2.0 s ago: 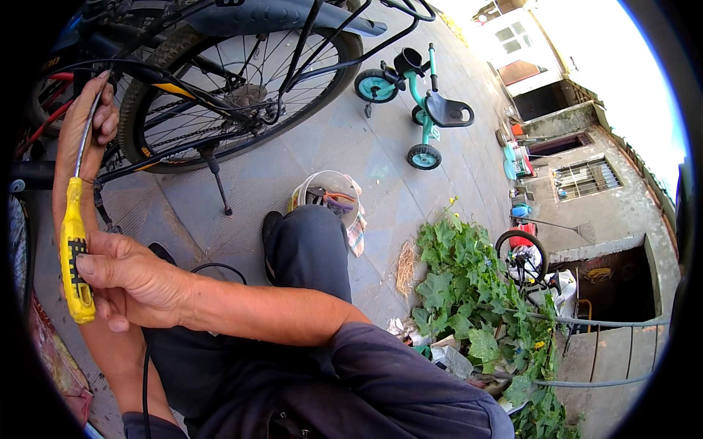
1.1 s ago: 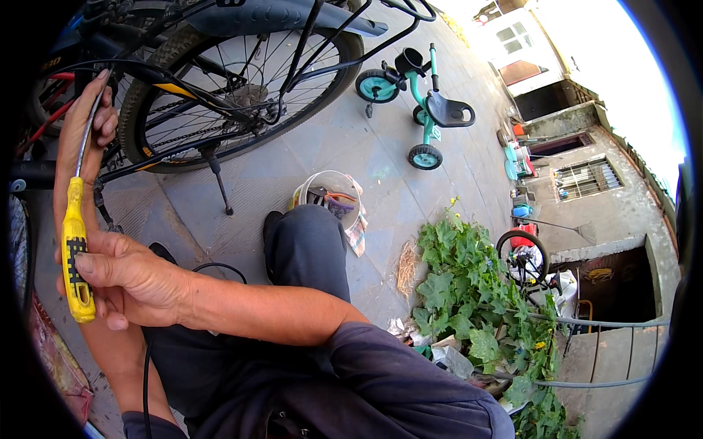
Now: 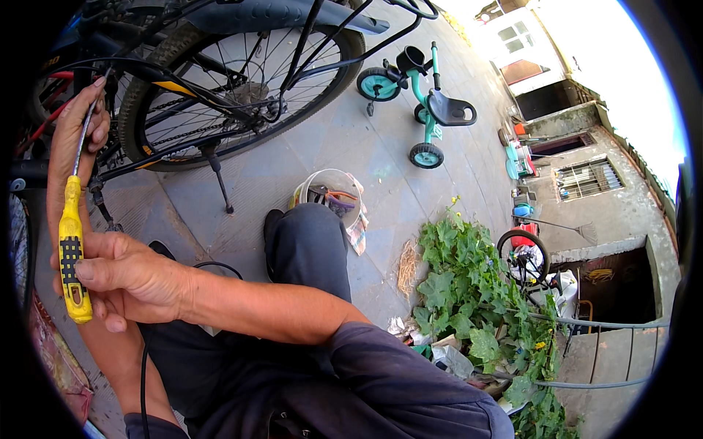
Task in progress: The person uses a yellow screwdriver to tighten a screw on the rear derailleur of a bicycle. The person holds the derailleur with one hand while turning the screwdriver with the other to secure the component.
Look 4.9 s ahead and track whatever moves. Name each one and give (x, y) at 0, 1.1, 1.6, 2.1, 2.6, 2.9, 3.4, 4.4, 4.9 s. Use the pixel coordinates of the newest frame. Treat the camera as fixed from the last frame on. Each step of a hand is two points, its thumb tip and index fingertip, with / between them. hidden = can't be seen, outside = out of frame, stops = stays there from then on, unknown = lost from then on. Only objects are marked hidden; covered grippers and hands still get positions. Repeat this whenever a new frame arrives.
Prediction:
right hand: (79, 258)/(65, 259) (82, 254)/(63, 254) (77, 260)/(72, 268) (85, 236)/(62, 250) (85, 242)/(77, 259) (83, 244)/(75, 260) (79, 256)/(62, 257) (70, 269)/(60, 268) (73, 270)/(65, 268)

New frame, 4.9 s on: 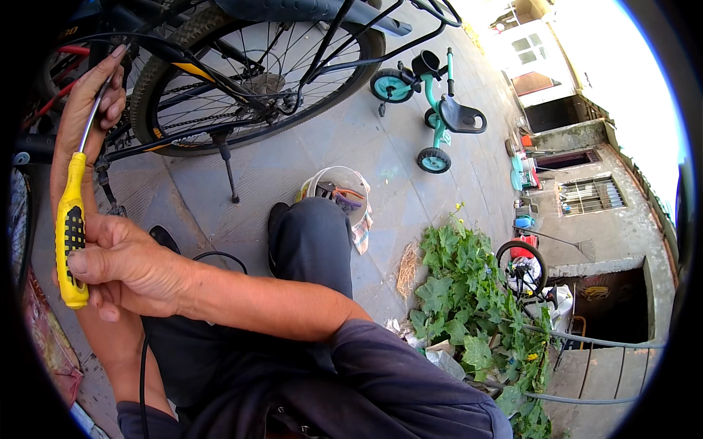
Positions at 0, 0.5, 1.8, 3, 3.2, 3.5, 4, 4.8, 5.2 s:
yellow screwdriver with black dotted grip: (71, 196) (69, 198) (72, 198) (74, 199) (80, 203) (76, 209) (78, 211) (86, 210) (96, 208)
left hand: (117, 52)/(117, 81) (113, 55)/(113, 81) (114, 54)/(113, 82) (112, 56)/(112, 83) (128, 52)/(124, 79) (125, 55)/(124, 82) (127, 54)/(126, 80) (133, 55)/(134, 76) (132, 54)/(134, 79)
right hand: (75, 252)/(66, 249) (75, 249)/(57, 237) (75, 246)/(70, 257) (76, 246)/(73, 252) (79, 245)/(77, 249) (78, 246)/(78, 256) (87, 235)/(79, 249) (100, 229)/(84, 237) (110, 219)/(96, 229)

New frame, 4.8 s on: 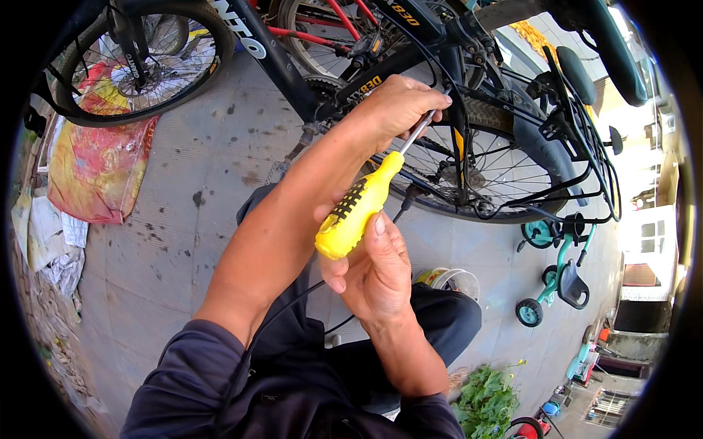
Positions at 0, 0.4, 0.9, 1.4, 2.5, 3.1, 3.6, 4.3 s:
yellow screwdriver with black dotted grip: (373, 185) (384, 194) (386, 194) (388, 196) (390, 193) (392, 196) (379, 189) (379, 185)
right hand: (387, 215)/(340, 195) (403, 218)/(357, 201) (407, 220)/(355, 199) (426, 222)/(358, 194) (415, 220)/(362, 197) (421, 223)/(358, 201) (413, 217)/(351, 186) (398, 218)/(348, 179)

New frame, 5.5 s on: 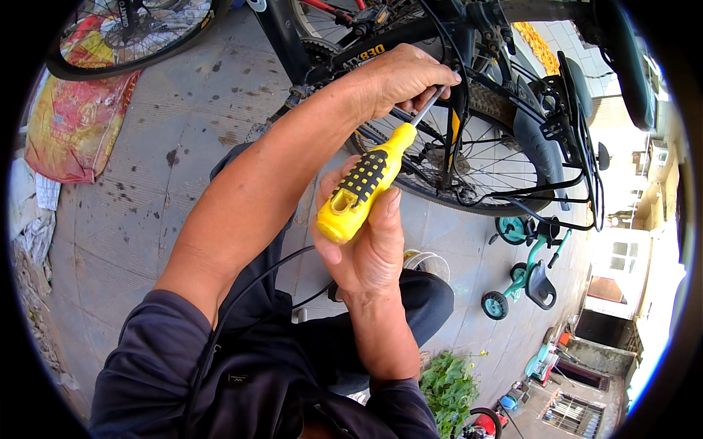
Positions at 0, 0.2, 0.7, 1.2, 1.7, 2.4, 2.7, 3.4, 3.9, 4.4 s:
right hand: (408, 194)/(349, 157) (410, 192)/(351, 140) (407, 196)/(348, 155) (403, 196)/(345, 150) (392, 188)/(346, 160) (402, 181)/(348, 150) (406, 184)/(343, 161) (403, 191)/(352, 168) (387, 176)/(351, 161) (425, 189)/(365, 145)

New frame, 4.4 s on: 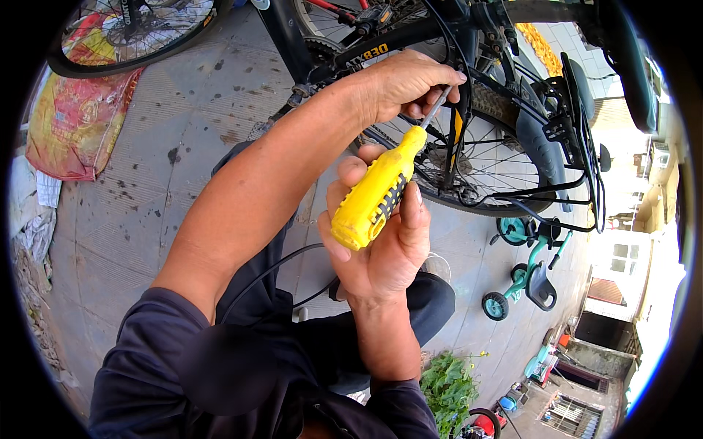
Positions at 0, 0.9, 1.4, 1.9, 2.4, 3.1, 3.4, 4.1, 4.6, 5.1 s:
yellow screwdriver with black dotted grip: (395, 164) (394, 166) (399, 165) (400, 167) (393, 167) (414, 175) (401, 170) (403, 176) (398, 178) (397, 174)
right hand: (428, 189)/(368, 144) (422, 185)/(373, 158) (439, 181)/(379, 152) (427, 175)/(382, 160) (442, 177)/(378, 165) (449, 182)/(394, 169) (444, 175)/(378, 166) (434, 177)/(377, 174) (440, 177)/(363, 170) (407, 179)/(352, 188)

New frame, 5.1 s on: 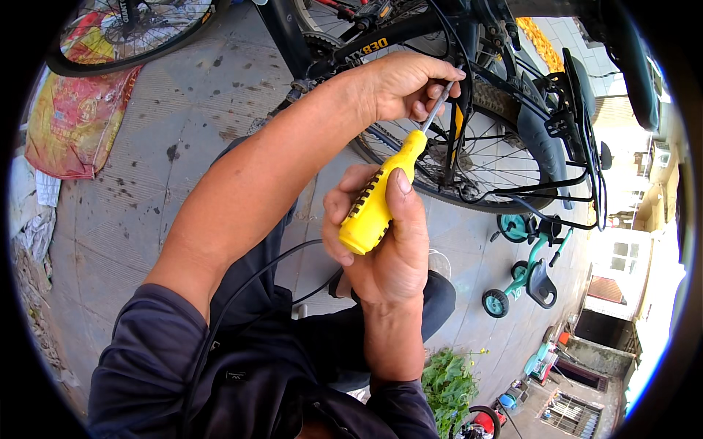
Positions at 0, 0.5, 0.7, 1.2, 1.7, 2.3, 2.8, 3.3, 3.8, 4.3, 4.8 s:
yellow screwdriver with black dotted grip: (397, 169) (393, 168) (395, 169) (406, 171) (396, 168) (391, 163) (405, 164) (386, 156) stops
left hand: (463, 73)/(455, 90) (463, 74)/(454, 92) (463, 75)/(453, 93) (465, 76)/(456, 93) (465, 76)/(454, 93) (461, 73)/(453, 90) (465, 73)/(455, 91) (462, 72)/(452, 89) (454, 60)/(462, 78) (458, 59)/(465, 76) (459, 59)/(466, 74)
right hand: (406, 174)/(350, 183) (429, 173)/(361, 165) (401, 172)/(360, 174) (439, 176)/(370, 164) (421, 170)/(363, 171) (430, 173)/(365, 166) (436, 175)/(372, 161) (408, 175)/(360, 166) (404, 173)/(363, 162) (406, 174)/(357, 166) (399, 173)/(352, 166)

